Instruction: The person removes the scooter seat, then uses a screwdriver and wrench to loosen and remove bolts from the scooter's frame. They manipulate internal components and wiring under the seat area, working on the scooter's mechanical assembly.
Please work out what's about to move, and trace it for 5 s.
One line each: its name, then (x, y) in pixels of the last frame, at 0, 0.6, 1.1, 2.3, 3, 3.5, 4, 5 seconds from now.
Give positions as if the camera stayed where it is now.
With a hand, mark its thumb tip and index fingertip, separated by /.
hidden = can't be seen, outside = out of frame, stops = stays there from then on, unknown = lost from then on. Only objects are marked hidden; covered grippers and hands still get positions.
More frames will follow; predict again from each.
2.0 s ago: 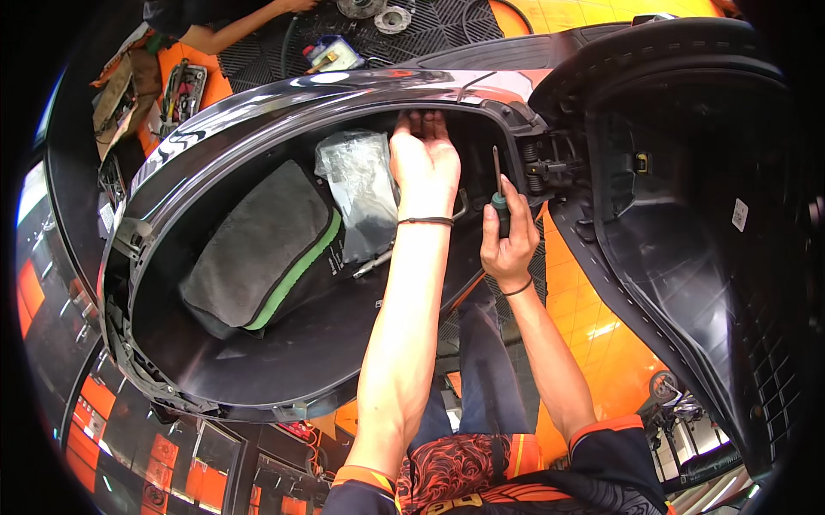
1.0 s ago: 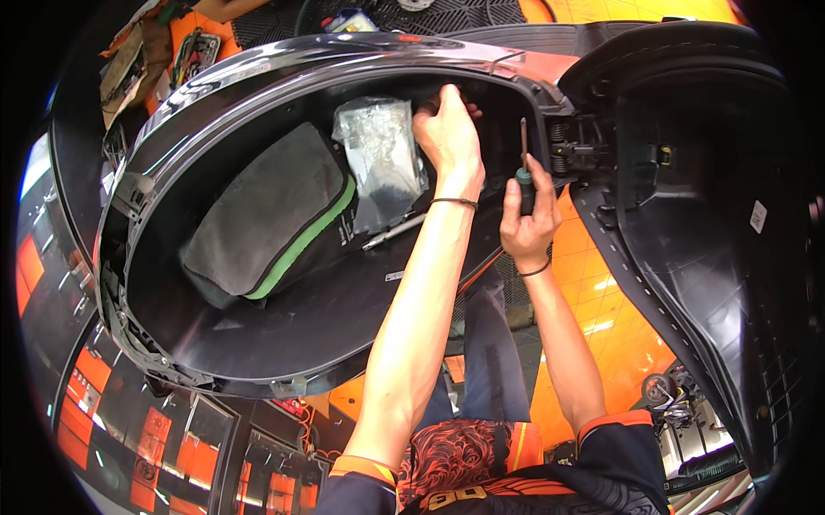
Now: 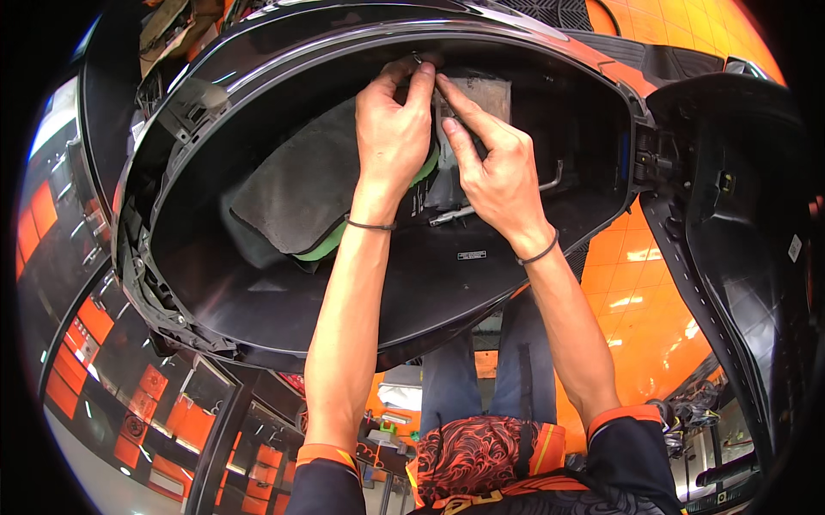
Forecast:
green-handled screwdriver: (434, 98) (428, 104) (435, 115) (577, 201) (583, 207) (579, 208) (574, 198) (570, 217)
left hand: (427, 64)/(430, 60) (419, 64)/(431, 60) (401, 63)/(420, 55) (381, 61)/(394, 57) (385, 69)/(397, 68) (452, 275)/(422, 245) (472, 300)/(457, 267) (519, 277)/(514, 249)
right hand: (447, 126)/(442, 84) (429, 126)/(432, 81) (436, 137)/(441, 94) (569, 216)/(586, 182) (573, 214)/(599, 187) (571, 216)/(590, 192) (566, 209)/(586, 187) (577, 211)/(578, 211)

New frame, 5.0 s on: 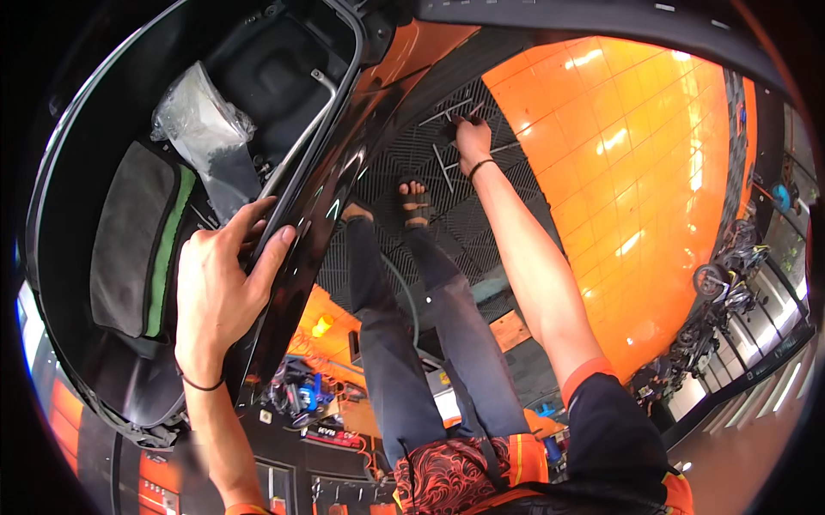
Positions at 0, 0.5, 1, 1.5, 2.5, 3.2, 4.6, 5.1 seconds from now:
black plastic storage tub: (181, 193) (181, 193) (181, 193) (181, 193) (171, 233) (131, 275) (117, 309) (114, 313)
left hand: (288, 235)/(275, 205) (301, 229)/(268, 220) (251, 362)/(226, 353) (190, 375)/(209, 380) (192, 368)/(218, 372) (231, 376)/(227, 359) (211, 374)/(225, 376) (188, 382)/(207, 382)
right hand: (456, 116)/(462, 116) (449, 155)/(464, 145) (429, 242)/(438, 172) (423, 184)/(420, 163) (306, 173)/(311, 141) (208, 359)/(184, 324) (205, 364)/(192, 333) (202, 371)/(190, 337)

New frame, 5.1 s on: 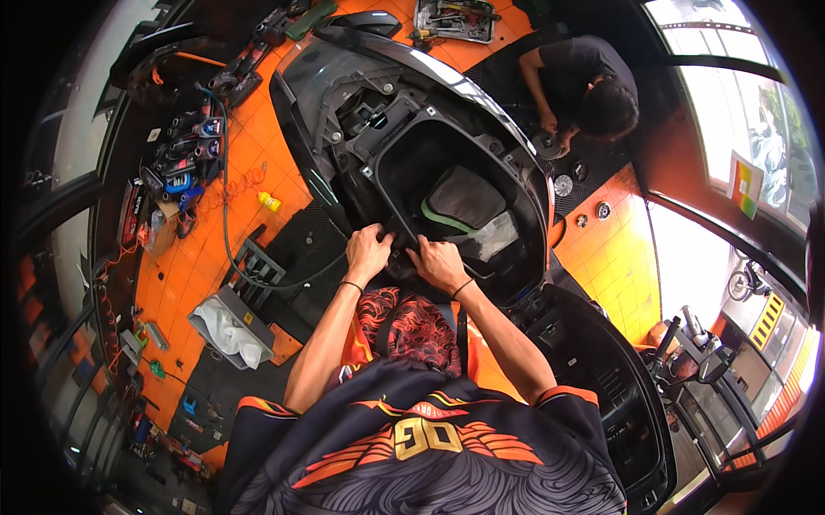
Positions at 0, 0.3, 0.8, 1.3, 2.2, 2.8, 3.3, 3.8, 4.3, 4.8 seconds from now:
black plastic storage tub: (462, 212) (464, 208) (483, 212) (481, 215) (477, 221) (476, 217) (473, 218) (471, 223) (473, 234) (465, 201)
left hand: (393, 233)/(385, 240) (390, 232)/(380, 234) (473, 172)/(465, 163) (510, 141)/(479, 147) (502, 152)/(463, 134) (466, 135)/(457, 125) (459, 140)/(463, 127) (445, 141)/(457, 121) (361, 207)/(356, 193) (391, 180)/(383, 181)
right hand: (408, 253)/(422, 243) (406, 255)/(420, 248) (400, 259)/(413, 248) (499, 182)/(483, 187) (477, 168)/(459, 157) (484, 160)/(474, 151) (487, 159)/(476, 152) (494, 165)/(479, 158) (457, 286)/(459, 279) (476, 361)/(480, 353)

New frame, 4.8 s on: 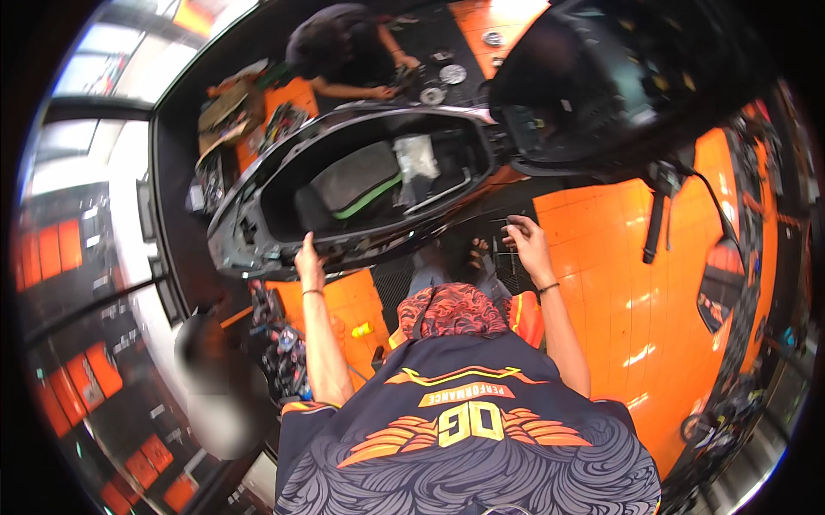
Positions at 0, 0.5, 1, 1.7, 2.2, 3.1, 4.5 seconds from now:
black scooter seat: (619, 84) (619, 84) (623, 60) (344, 160) (369, 191) (371, 197) (340, 205)
black plastic storage tub: (374, 180) (372, 181) (374, 185) (299, 220) hidden hidden hidden
left hand: (306, 235)/(314, 240) (278, 248)/(288, 245) (264, 257)/(274, 246) (273, 261)/(282, 241) (261, 276)/(276, 251) (238, 262)/(252, 257) (202, 320)/(208, 290)
right hand: (508, 228)/(507, 219) (727, 159)/(749, 153) (732, 88)/(739, 82) (310, 265)/(267, 230) (275, 269)/(253, 254) (511, 137)/(516, 148) (491, 105)/(487, 116)

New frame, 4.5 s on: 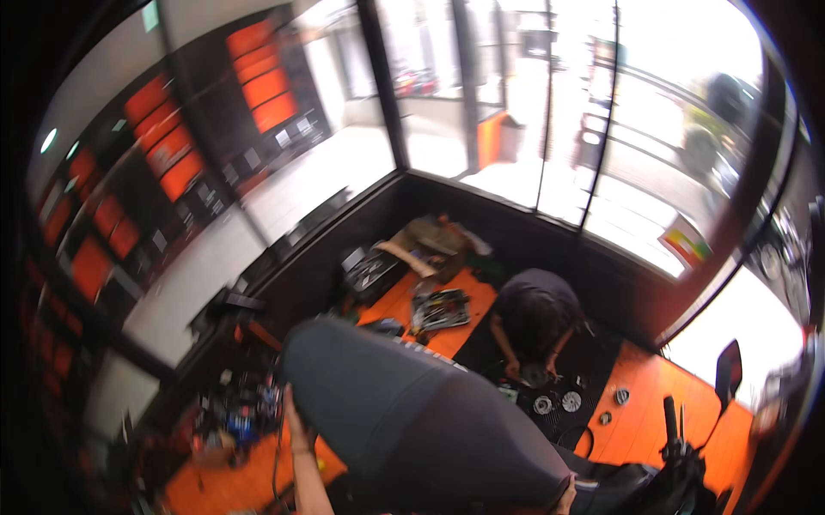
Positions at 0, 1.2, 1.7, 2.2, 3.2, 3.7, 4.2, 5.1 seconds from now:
black scooter seat: (425, 425) outside outside (256, 471) (315, 412) (306, 410) (295, 401) (295, 401)
left hand: (289, 386)/(312, 375) outside unknown
right hand: (569, 468)/(559, 469) (378, 453)/(384, 448) (271, 457)/(285, 460) (287, 391)/(300, 395) (354, 351)/(363, 351) (317, 413)/(320, 401) outside outside

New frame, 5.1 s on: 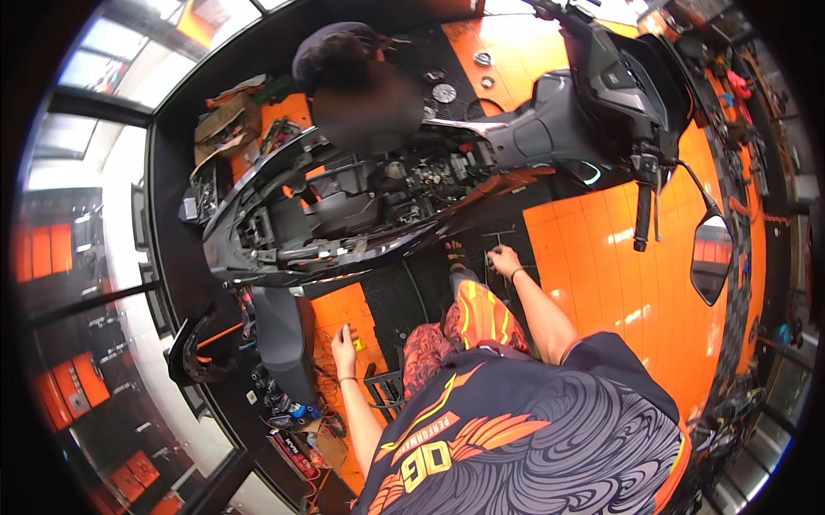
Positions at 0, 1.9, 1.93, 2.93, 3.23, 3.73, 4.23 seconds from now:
green-handled screwdriver: hidden (484, 273) (484, 273) (438, 185) (424, 179) (423, 181) (423, 192)
left hand: (345, 326)/(349, 325) (345, 242)/(331, 226) (345, 243)/(329, 228) (385, 225)/(381, 220) (415, 176)/(422, 185) (420, 185)/(424, 189) (409, 186)/(417, 187)
right hand: (487, 253)/(489, 253) (474, 284)/(478, 281) (473, 284)/(478, 282) (438, 191)/(446, 186) (422, 180)/(425, 178) (422, 179)/(424, 179) (420, 180)/(416, 183)

